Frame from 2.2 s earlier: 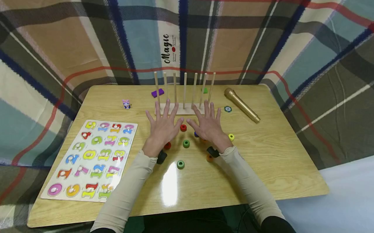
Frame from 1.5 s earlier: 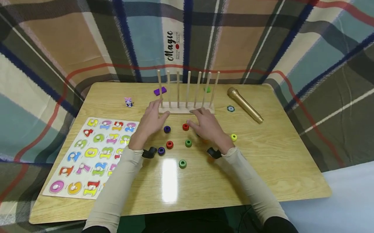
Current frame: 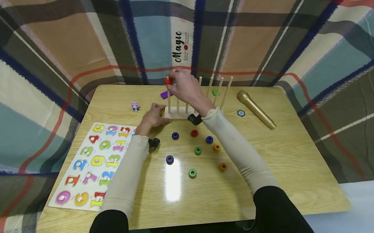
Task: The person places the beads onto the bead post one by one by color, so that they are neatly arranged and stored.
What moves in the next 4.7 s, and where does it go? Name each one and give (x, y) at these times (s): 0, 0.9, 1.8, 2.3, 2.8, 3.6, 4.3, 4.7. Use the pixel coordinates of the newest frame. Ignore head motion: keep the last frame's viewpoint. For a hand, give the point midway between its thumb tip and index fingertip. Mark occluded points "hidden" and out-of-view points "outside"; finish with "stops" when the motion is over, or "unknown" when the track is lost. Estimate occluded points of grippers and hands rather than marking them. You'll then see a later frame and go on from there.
red wooden bead: (168, 81) (170, 112) stops
red wooden bead: (195, 133) (192, 128) (168, 80) (170, 108) stops
dark indigo wooden bead: (175, 136) (175, 136) (175, 136) (175, 136) (177, 124) (179, 77) (178, 112) (178, 112)
right hand: (162, 81) (187, 129) (164, 80) (168, 121) (172, 124) (173, 77) (163, 137) (166, 153)

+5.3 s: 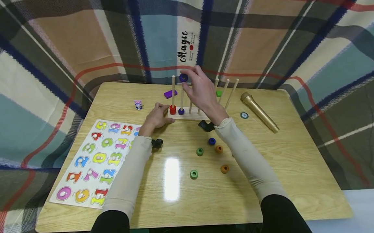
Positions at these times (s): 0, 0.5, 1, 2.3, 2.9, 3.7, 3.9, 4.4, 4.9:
dark indigo wooden bead: (183, 78) (183, 80) (181, 108) stops
green wooden bead: (200, 151) (200, 151) (200, 151) (194, 77) (191, 112) stops
green wooden bead: (194, 174) (194, 174) (194, 174) (194, 174) (194, 174) (192, 164) (192, 137) (196, 79) (194, 78)
right hand: (178, 77) (178, 78) (187, 126) (189, 77) (188, 80) (187, 164) (186, 140) (191, 80) (189, 78)

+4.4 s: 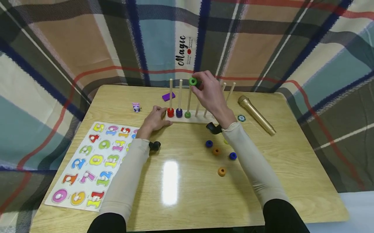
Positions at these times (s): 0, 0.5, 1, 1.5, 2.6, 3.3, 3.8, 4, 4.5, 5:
green wooden bead: (193, 82) (192, 81) (188, 111) stops
bright blue wooden bead: (209, 144) (209, 144) (209, 144) (206, 135) (203, 83) (196, 115) stops
bright blue wooden bead: (233, 156) (233, 156) (233, 156) (233, 156) (233, 156) (233, 156) (227, 145) (218, 122) (205, 81) (203, 82)
right hand: (188, 83) (186, 81) (192, 103) (200, 135) (198, 83) (224, 139) (220, 144) (213, 123) (199, 81) (199, 81)

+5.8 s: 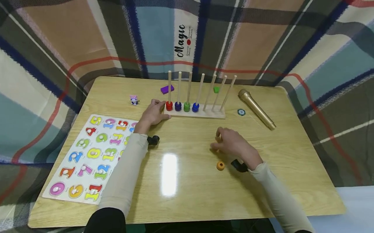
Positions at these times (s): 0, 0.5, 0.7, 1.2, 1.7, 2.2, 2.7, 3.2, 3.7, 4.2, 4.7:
orange wooden bead: (216, 134) (217, 127) (220, 97) (218, 75) (207, 111) stops
orange wooden bead: (220, 166) (220, 166) (220, 166) (220, 166) (220, 166) (220, 166) (217, 145) (218, 78) (215, 76) (206, 107) (206, 107)
right hand: (210, 140) (212, 127) (214, 99) (212, 76) (212, 78) (215, 149) (212, 146) (213, 79) (210, 77) (218, 99) (220, 132)

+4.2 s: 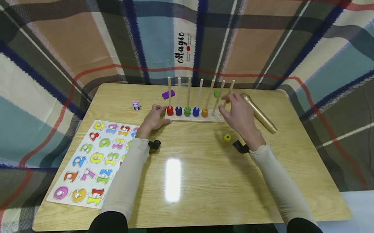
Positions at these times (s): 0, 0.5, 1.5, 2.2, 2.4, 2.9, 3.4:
yellow wooden bead: (227, 138) (226, 136) (225, 80) (214, 114) stops
yellow wooden bead: (246, 148) (246, 148) (246, 148) (246, 148) (241, 138) (228, 114) (226, 81)
right hand: (217, 103) (221, 136) (220, 80) (232, 117) (234, 143) (222, 115) (219, 80)

